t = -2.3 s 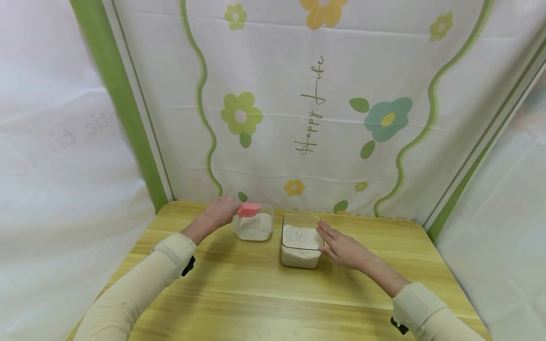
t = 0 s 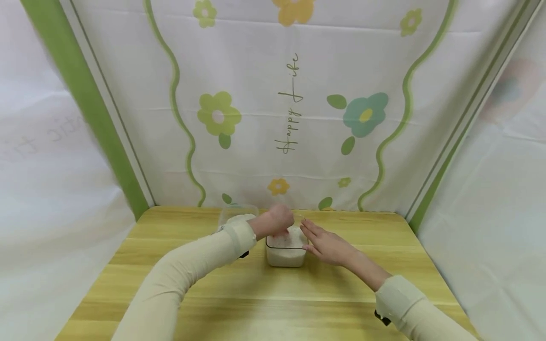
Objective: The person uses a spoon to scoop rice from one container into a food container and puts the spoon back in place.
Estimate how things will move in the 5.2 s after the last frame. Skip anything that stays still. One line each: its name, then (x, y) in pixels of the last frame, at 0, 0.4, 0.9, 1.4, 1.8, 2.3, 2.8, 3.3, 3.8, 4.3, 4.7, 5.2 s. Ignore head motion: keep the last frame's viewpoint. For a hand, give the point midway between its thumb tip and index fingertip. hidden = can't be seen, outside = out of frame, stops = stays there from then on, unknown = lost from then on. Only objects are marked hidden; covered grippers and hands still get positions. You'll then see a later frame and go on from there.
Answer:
pink plastic scoop: (282, 234) (281, 233) (277, 232) (277, 236) (278, 237) (274, 232) (272, 227) (265, 222) (249, 221) (231, 222) (223, 223) (225, 222)
left hand: (283, 231) (281, 225) (268, 227) (267, 239) (266, 243) (261, 241) (258, 237) (250, 234) (234, 233) (217, 233) (209, 233) (211, 229)

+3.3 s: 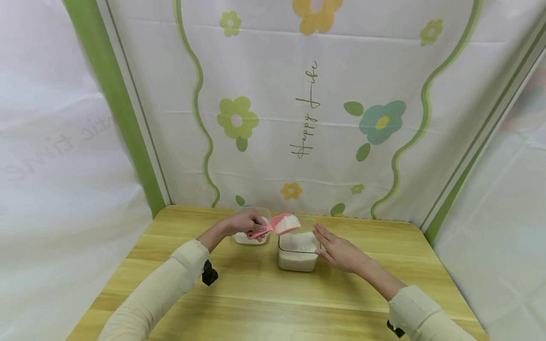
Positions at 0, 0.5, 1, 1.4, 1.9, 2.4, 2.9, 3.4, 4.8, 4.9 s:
pink plastic scoop: (279, 224) (263, 223) (245, 222) (238, 223) (239, 223) (240, 225) (241, 225) (243, 223) (269, 217) (275, 216)
left hand: (263, 235) (248, 234) (232, 233) (224, 233) (226, 229) (227, 228) (225, 229) (226, 228) (249, 218) (255, 216)

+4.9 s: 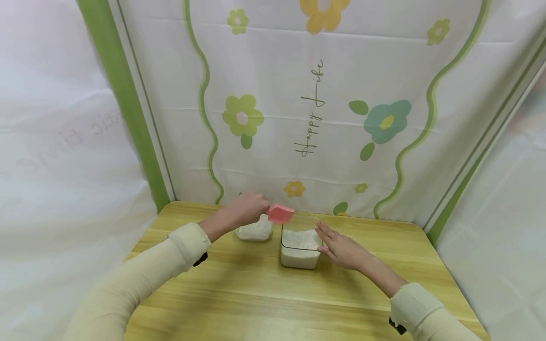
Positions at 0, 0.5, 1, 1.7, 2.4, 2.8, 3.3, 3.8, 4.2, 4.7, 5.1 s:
pink plastic scoop: (278, 213) (295, 222) (301, 227) (302, 235) (301, 238) (298, 236) (293, 235) (292, 237) (292, 237) (288, 231) (286, 225)
left hand: (259, 213) (286, 218) (297, 218) (303, 229) (299, 232) (292, 231) (284, 231) (278, 236) (278, 240) (273, 237) (269, 232)

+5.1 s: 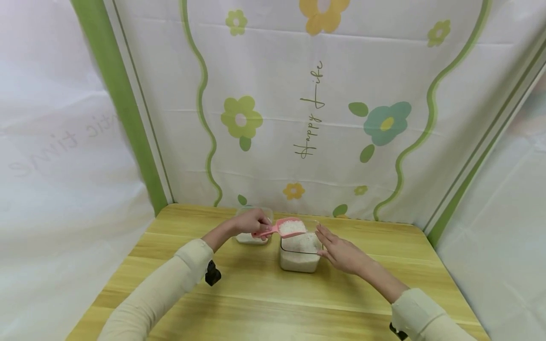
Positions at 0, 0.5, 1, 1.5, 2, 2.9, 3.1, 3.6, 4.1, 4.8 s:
pink plastic scoop: (285, 228) (274, 220) (253, 217) (239, 218) (234, 220) (238, 218) (239, 217) (241, 212) (247, 211) (276, 216)
left hand: (268, 235) (259, 230) (239, 227) (225, 228) (222, 228) (227, 228) (227, 227) (231, 224) (232, 228) (261, 222)

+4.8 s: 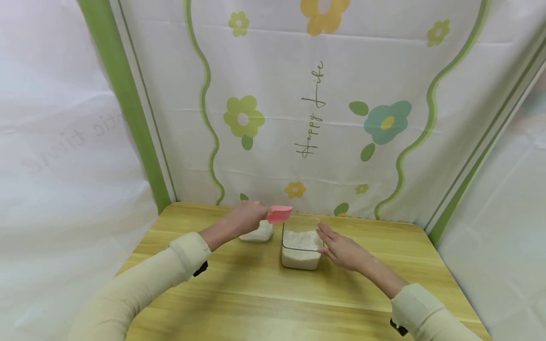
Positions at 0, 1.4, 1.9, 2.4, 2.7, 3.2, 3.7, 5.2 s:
pink plastic scoop: (277, 214) (303, 236) (299, 238) (297, 238) (296, 238) (297, 238) (298, 237) (272, 221)
left hand: (263, 220) (302, 232) (297, 232) (290, 236) (289, 236) (285, 235) (283, 237) (258, 231)

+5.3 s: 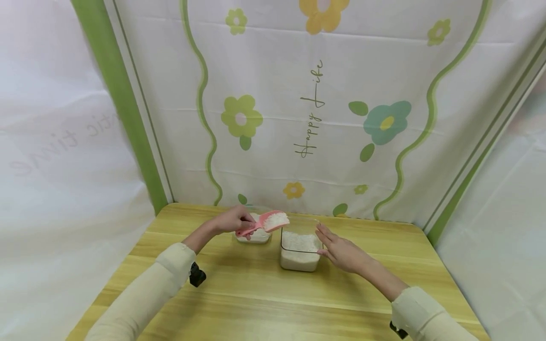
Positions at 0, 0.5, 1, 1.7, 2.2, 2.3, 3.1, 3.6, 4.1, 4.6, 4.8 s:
pink plastic scoop: (266, 223) (248, 221) (232, 220) (233, 222) (236, 222) (236, 222) (240, 215) (244, 211) (260, 209) (292, 219) (299, 224)
left hand: (253, 232) (235, 234) (220, 234) (220, 235) (223, 235) (224, 234) (230, 223) (227, 224) (248, 219) (276, 220) (288, 223)

